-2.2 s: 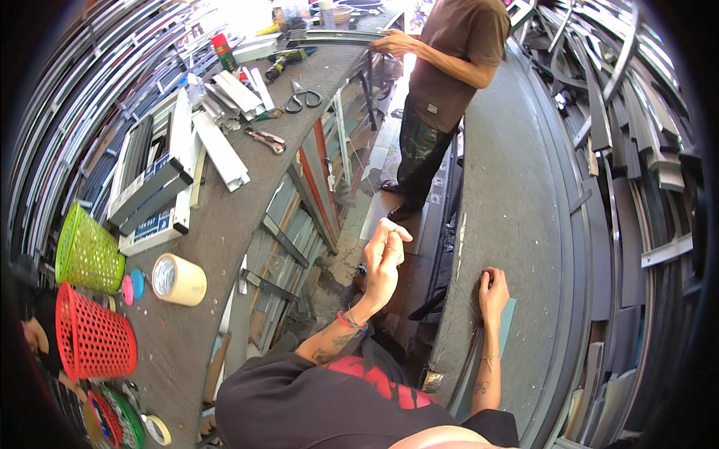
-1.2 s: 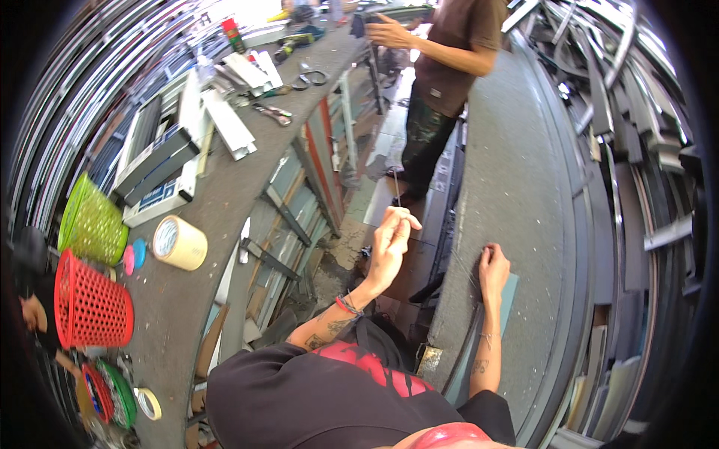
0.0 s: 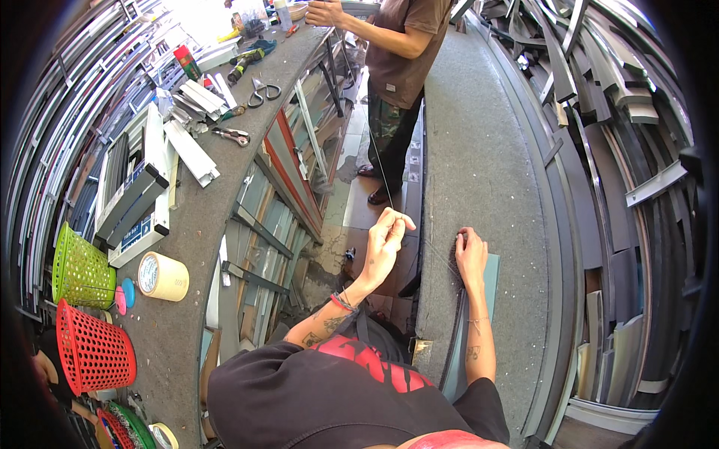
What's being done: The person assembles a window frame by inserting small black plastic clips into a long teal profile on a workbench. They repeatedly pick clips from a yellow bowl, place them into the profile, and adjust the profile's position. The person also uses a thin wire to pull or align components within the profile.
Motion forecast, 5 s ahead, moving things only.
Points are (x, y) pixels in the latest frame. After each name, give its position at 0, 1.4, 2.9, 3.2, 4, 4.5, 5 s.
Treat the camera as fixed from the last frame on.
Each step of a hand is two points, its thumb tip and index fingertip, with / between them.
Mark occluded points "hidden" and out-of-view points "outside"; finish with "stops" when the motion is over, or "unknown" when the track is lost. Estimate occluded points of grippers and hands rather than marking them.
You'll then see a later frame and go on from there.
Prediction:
long teal profile: (491, 292) (491, 292) (468, 374) (469, 373) (457, 378) (471, 383) (471, 380)
thin dark wire: (390, 202) (422, 241) (460, 286) (462, 287) (467, 278) (467, 305) (477, 288)
left hand: (403, 220)/(410, 231) (402, 228)/(404, 228) (457, 285)/(458, 281) (462, 282)/(462, 278) (481, 269)/(472, 268) (497, 286)/(494, 287) (502, 288)/(493, 290)
right hand: (462, 236)/(463, 234) (507, 262)/(506, 257) (455, 301)/(497, 298) (455, 299)/(498, 297) (441, 310)/(483, 299) (443, 323)/(491, 312) (443, 322)/(499, 308)

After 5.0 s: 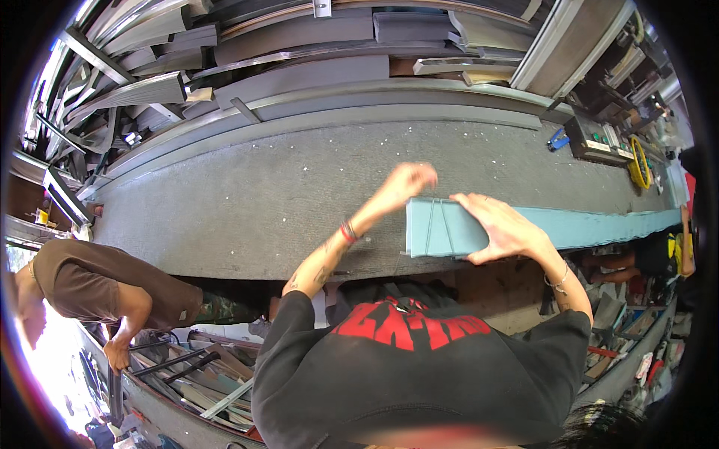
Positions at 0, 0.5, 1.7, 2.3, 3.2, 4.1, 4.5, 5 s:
long teal profile: (539, 228) (542, 240) (542, 238) (568, 253) (557, 236) (549, 242) (523, 224) (542, 228)
thin dark wire: (436, 222) (440, 238) (435, 244) (418, 277) (450, 232) (438, 229) (400, 229) (426, 228)
left hand: (437, 194)/(434, 202) (441, 233)/(440, 234) (422, 246)/(412, 253) (418, 231)/(413, 232) (427, 226)/(425, 225) (416, 225)/(416, 233) (390, 283)/(390, 284) (406, 246)/(401, 249)
right hand: (473, 254)/(456, 195) (474, 266)/(458, 206) (470, 268)/(453, 217) (470, 311)/(441, 253) (481, 260)/(462, 196) (474, 265)/(447, 205) (433, 243)/(418, 188) (458, 252)/(443, 195)

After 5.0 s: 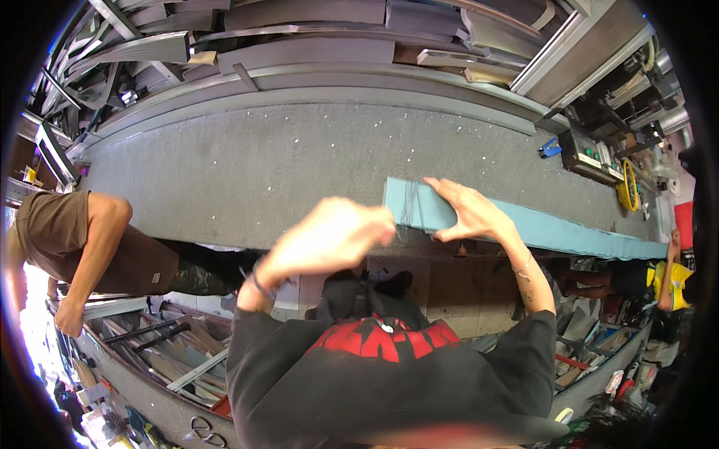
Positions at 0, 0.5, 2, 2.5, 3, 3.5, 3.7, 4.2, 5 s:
long teal profile: (526, 224) (528, 215) (524, 250) (550, 226) (563, 203) (587, 221) (574, 240) (560, 247) (543, 247)
thin dark wire: (411, 208) (422, 191) (399, 228) (444, 212) (463, 161) (489, 183) (479, 217) (464, 226) (454, 234)
left hand: (389, 222)/(384, 226) (357, 248)/(359, 247) (328, 55)/(342, 67) (371, 316)/(369, 315) (169, 216)/(167, 207) (464, 241)/(460, 243) (466, 164)/(456, 171) (466, 186)/(462, 187) (438, 213)/(436, 210)
right hand: (440, 238)/(431, 181) (451, 218)/(447, 148) (440, 265)/(429, 195) (481, 220)/(485, 155) (490, 194)/(495, 139) (515, 212)/(531, 147) (500, 243)/(505, 176) (493, 260)/(492, 199) (491, 265)/(481, 204)

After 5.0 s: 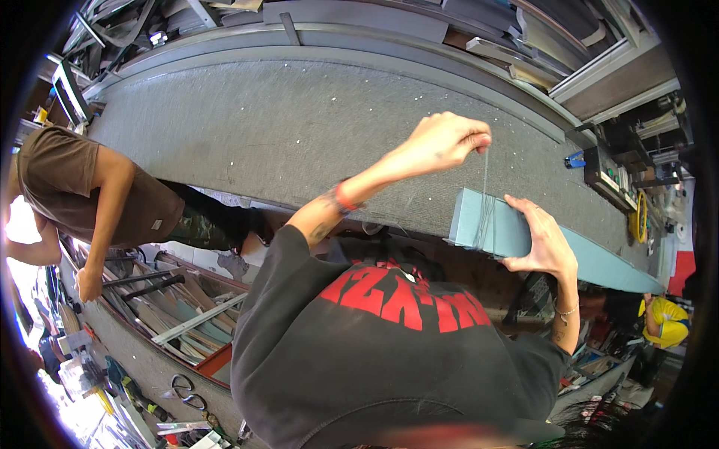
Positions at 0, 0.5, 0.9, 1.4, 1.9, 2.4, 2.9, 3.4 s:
thin dark wire: (485, 217) (483, 222) (471, 230) (470, 226) (464, 220) (469, 215) (485, 222) (470, 222)
left hand: (474, 193)/(471, 190) (468, 219)/(462, 219) (472, 204)/(475, 200) (469, 212)/(467, 212) (449, 228)/(447, 228) (488, 141)/(485, 146) (510, 208)/(515, 204) (477, 217)/(488, 206)
right hand: (512, 256)/(514, 193) (510, 259)/(513, 198) (500, 263)/(501, 205) (503, 258)/(506, 198) (497, 254)/(503, 197) (495, 251)/(511, 201) (497, 242)/(524, 197) (497, 253)/(524, 214)

